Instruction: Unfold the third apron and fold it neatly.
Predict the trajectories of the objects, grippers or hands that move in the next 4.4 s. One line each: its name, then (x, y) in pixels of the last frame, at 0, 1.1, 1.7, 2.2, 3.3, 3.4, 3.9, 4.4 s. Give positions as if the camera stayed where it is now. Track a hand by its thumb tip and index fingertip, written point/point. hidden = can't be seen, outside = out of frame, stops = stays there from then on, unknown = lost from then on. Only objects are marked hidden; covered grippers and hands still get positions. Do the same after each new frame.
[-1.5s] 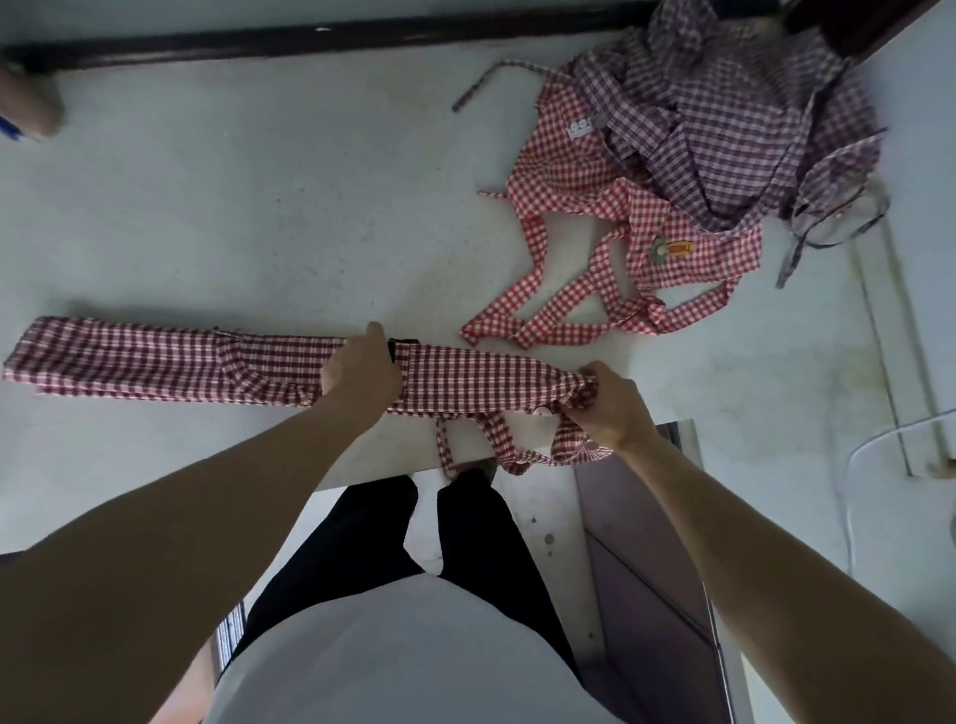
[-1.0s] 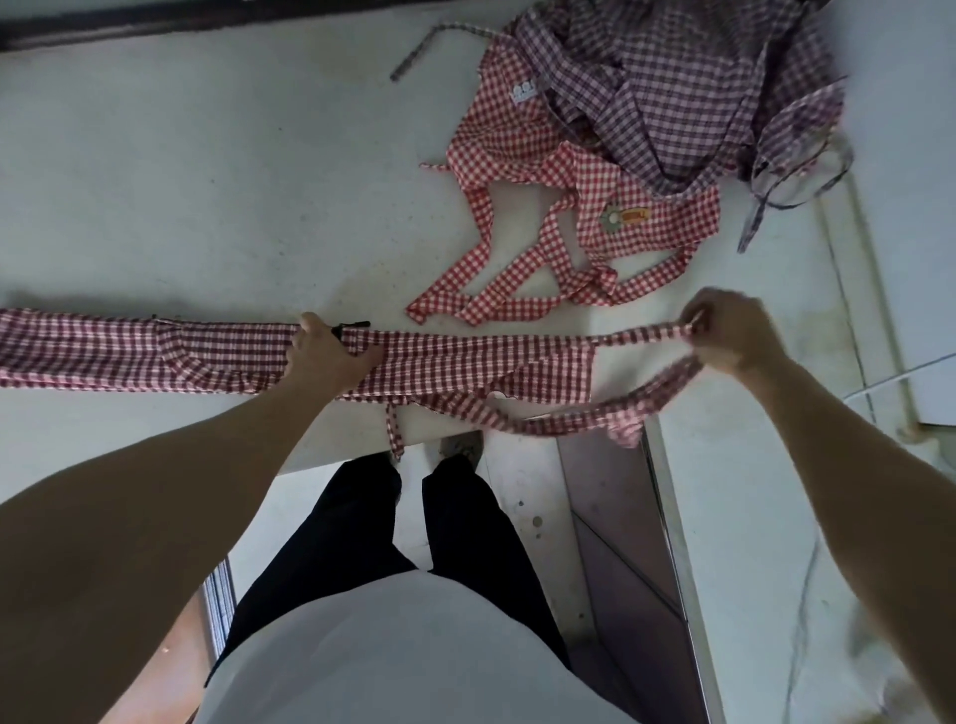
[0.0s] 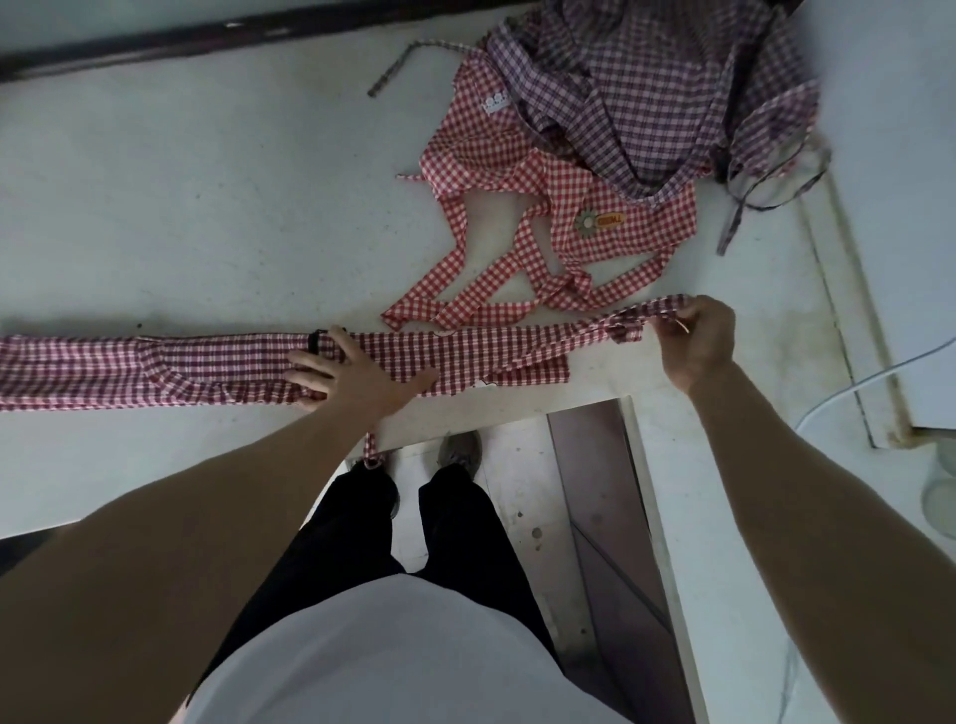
dark red and white plaid apron with black zipper: (276, 370) (270, 366) (276, 367) (331, 365) (335, 360) (328, 363) (313, 366) (305, 365)
left hand: (433, 366)/(327, 327) (439, 368)/(330, 329) (459, 366)/(462, 317) (543, 355)/(529, 345) (574, 340)/(549, 329) (559, 338)/(541, 328) (525, 335)/(506, 337) (532, 377)/(530, 333)
right hand: (675, 323)/(689, 315) (476, 372)/(484, 322) (525, 357)/(547, 312) (590, 371)/(601, 338) (578, 301)/(573, 286) (606, 308)/(596, 294) (534, 357)/(529, 347) (531, 369)/(528, 352)

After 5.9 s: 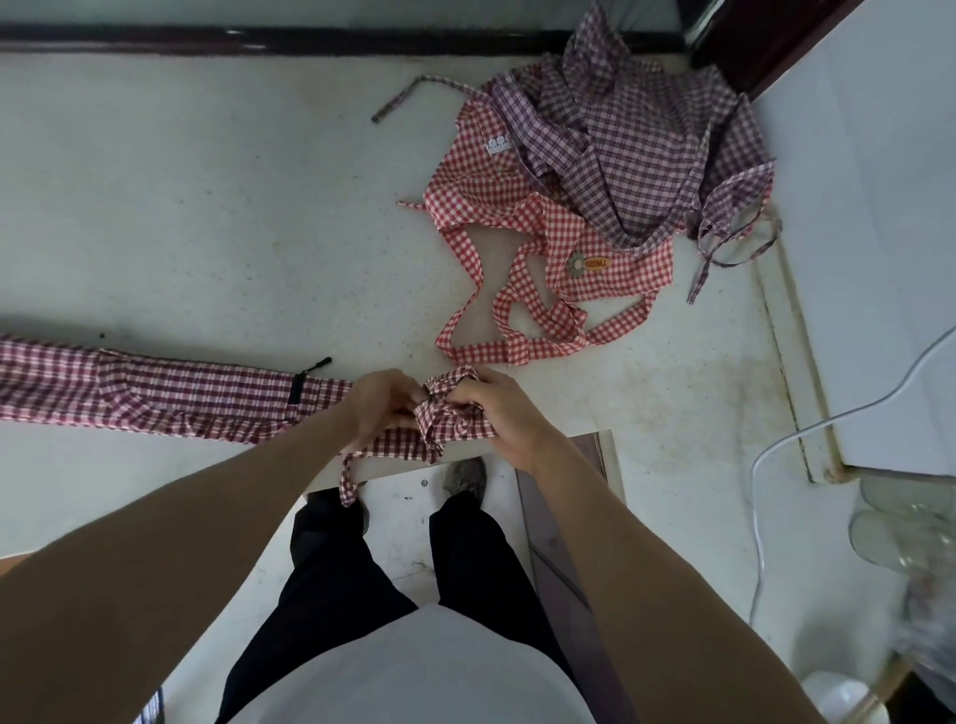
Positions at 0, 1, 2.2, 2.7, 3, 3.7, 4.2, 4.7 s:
dark red and white plaid apron with black zipper: (239, 403) (204, 404) (158, 398) (143, 397) (138, 396) (296, 411) (269, 412) (250, 402)
left hand: (414, 395)/(432, 399) (403, 371)/(419, 405) (345, 400)/(326, 376) (306, 413)/(292, 374) (312, 407)/(281, 375) (454, 408)/(461, 399) (414, 378)/(408, 390) (369, 377)/(327, 353)
right hand: (446, 400)/(446, 395) (400, 371)/(399, 395) (387, 420)/(383, 420) (345, 448)/(363, 432) (369, 428)/(381, 411) (467, 400)/(488, 370) (420, 405)/(421, 381) (410, 394)/(417, 393)

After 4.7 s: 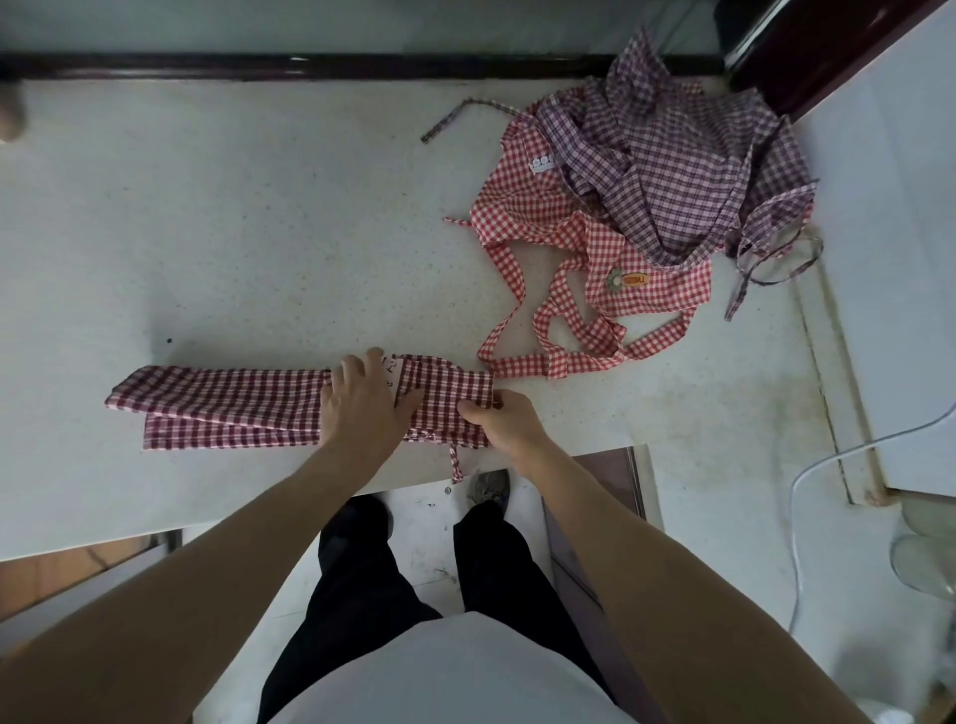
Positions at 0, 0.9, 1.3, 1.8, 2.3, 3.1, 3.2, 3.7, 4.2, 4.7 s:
dark red and white plaid apron with black zipper: (306, 408) (366, 444) (340, 421) (354, 423) (414, 467) (412, 446) (419, 442) (489, 385) (535, 360) (560, 334)
left hand: (418, 387)/(377, 362) (438, 386)/(423, 387) (441, 374)/(423, 348) (442, 394)/(420, 387) (404, 361)/(435, 407) (418, 384)/(411, 370) (427, 383)/(407, 368) (494, 333)/(496, 350) (552, 323)/(541, 314) (590, 344)/(557, 276)
right hand: (456, 404)/(460, 403) (458, 395)/(468, 365) (455, 361)/(478, 370) (462, 346)/(485, 353) (432, 414)/(447, 372) (428, 429)/(446, 401) (431, 420)/(449, 392) (485, 390)/(510, 335) (515, 365)/(607, 271) (589, 323)/(570, 296)

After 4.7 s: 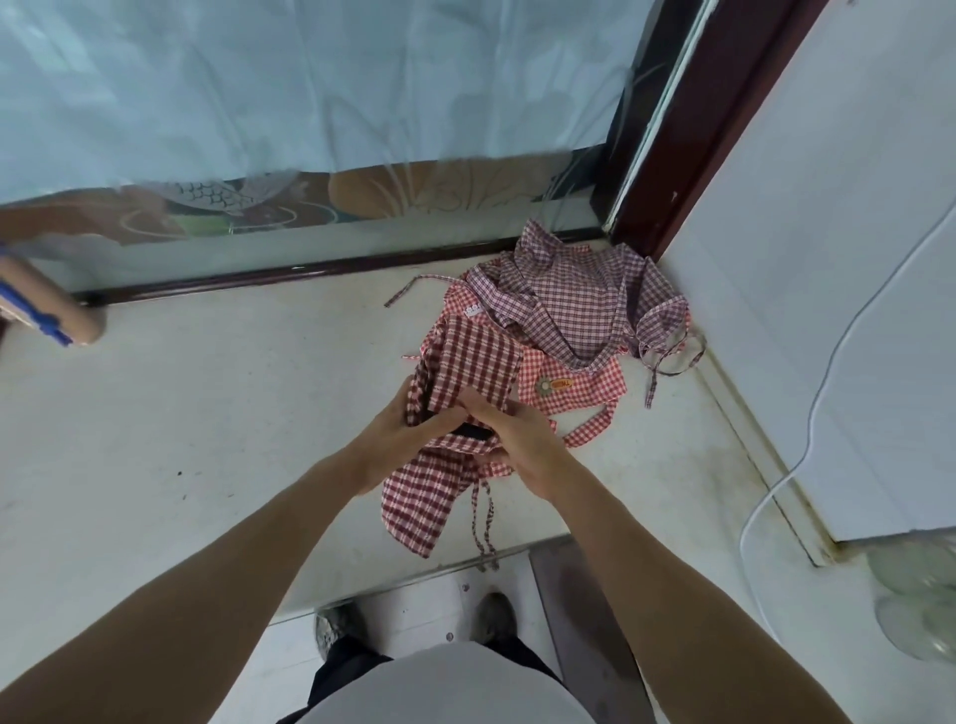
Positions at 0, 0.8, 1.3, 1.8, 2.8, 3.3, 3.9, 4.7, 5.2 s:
dark red and white plaid apron with black zipper: (456, 411) (455, 386) (473, 387) (463, 372) (431, 395) (404, 374) (396, 386) (407, 369) (425, 388)
left hand: (469, 411)/(451, 372) (419, 392)/(431, 394) (463, 407)/(456, 411) (443, 427)/(453, 433) (411, 397)/(430, 381) (388, 343)/(410, 360) (380, 351)/(400, 359) (380, 353)/(415, 370) (398, 361)/(431, 364)
right hand: (457, 393)/(473, 389) (462, 357)/(457, 355) (491, 321)/(522, 331) (465, 367)/(486, 329) (443, 384)/(453, 366) (487, 345)/(476, 362) (518, 301)/(510, 312) (464, 369)/(464, 372) (461, 402)/(455, 404)

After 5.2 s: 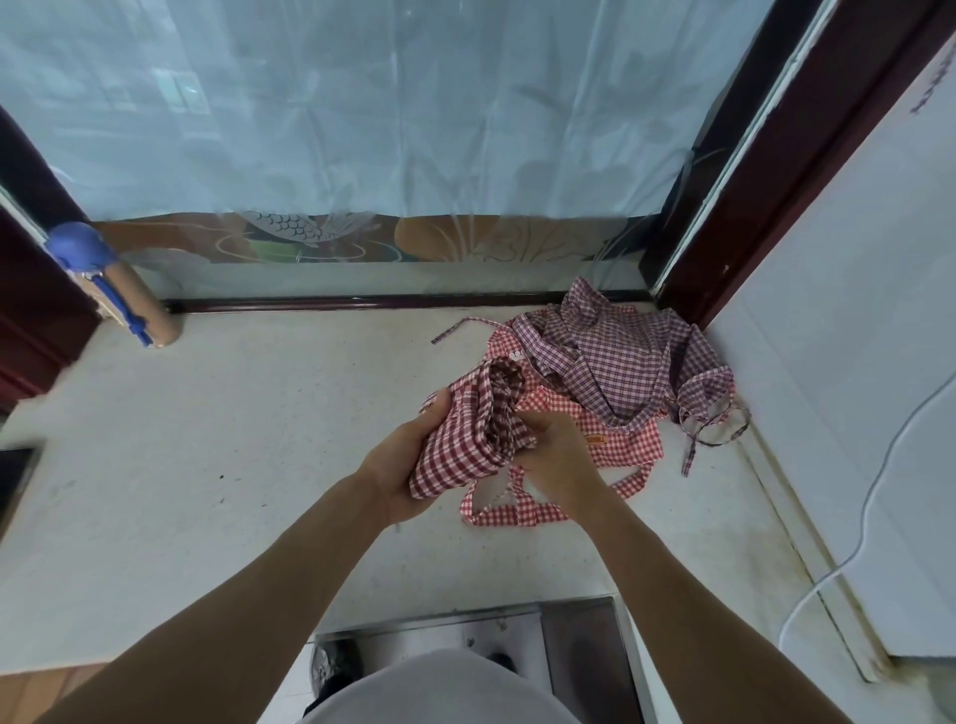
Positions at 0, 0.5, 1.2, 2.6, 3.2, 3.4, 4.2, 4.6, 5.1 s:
dark red and white plaid apron with black zipper: (469, 425) (445, 469) (418, 532) (425, 522) (431, 525) stops
left hand: (448, 396)/(477, 403) (458, 441)/(429, 450) (400, 508)/(404, 542) (425, 502)/(431, 504) (421, 501)/(429, 505) (425, 498)/(432, 500) (444, 496)/(435, 494) (429, 507)/(424, 496) (432, 503)/(440, 498)
right hand: (501, 444)/(495, 445) (472, 461)/(503, 489) (412, 542)/(421, 503) (523, 367)/(516, 379) (448, 481)/(451, 485) (441, 492)/(440, 505) (440, 486)/(446, 515) (436, 487)/(443, 507) (429, 488)/(444, 514)

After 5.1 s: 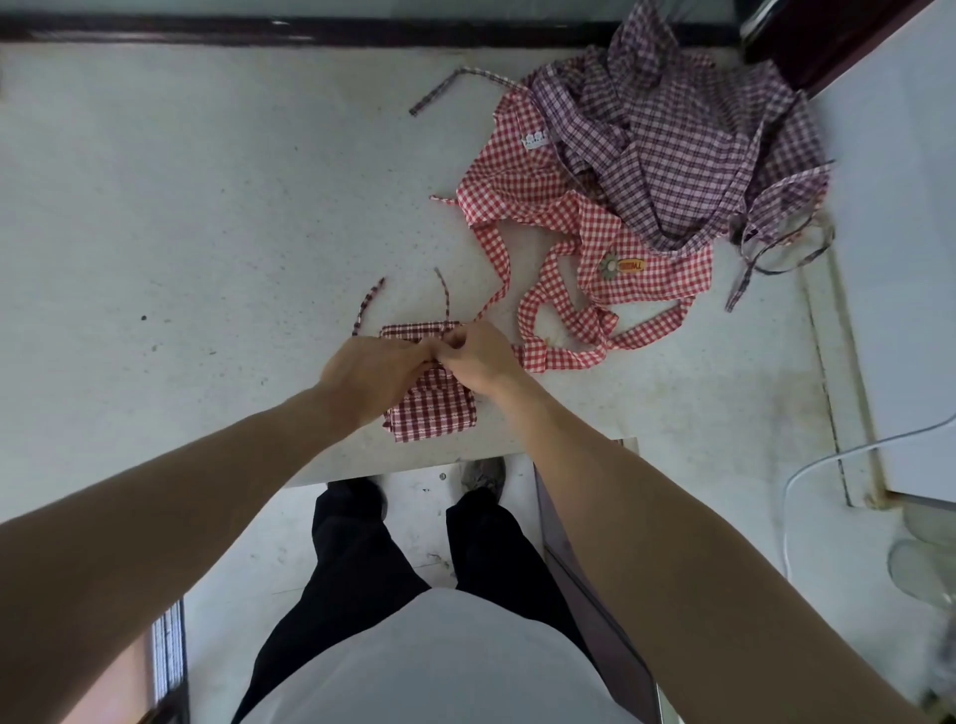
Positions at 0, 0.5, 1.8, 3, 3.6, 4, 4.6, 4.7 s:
dark red and white plaid apron with black zipper: (427, 384) (422, 386) (432, 390) (446, 370) (473, 387) (478, 386) (495, 389) (492, 389)
left hand: (428, 358)/(436, 349) (413, 369)/(419, 380) (429, 361)/(425, 382) (416, 383)/(401, 400) (421, 377)/(375, 412) (403, 369)/(386, 396) (532, 333)/(535, 361) (550, 342)/(550, 354)
right hand: (422, 336)/(443, 367) (417, 390)/(438, 375) (460, 378)/(479, 397) (485, 352)/(523, 372) (525, 361)/(553, 379) (534, 359)/(564, 379) (538, 378)/(544, 398) (537, 374)/(546, 396)

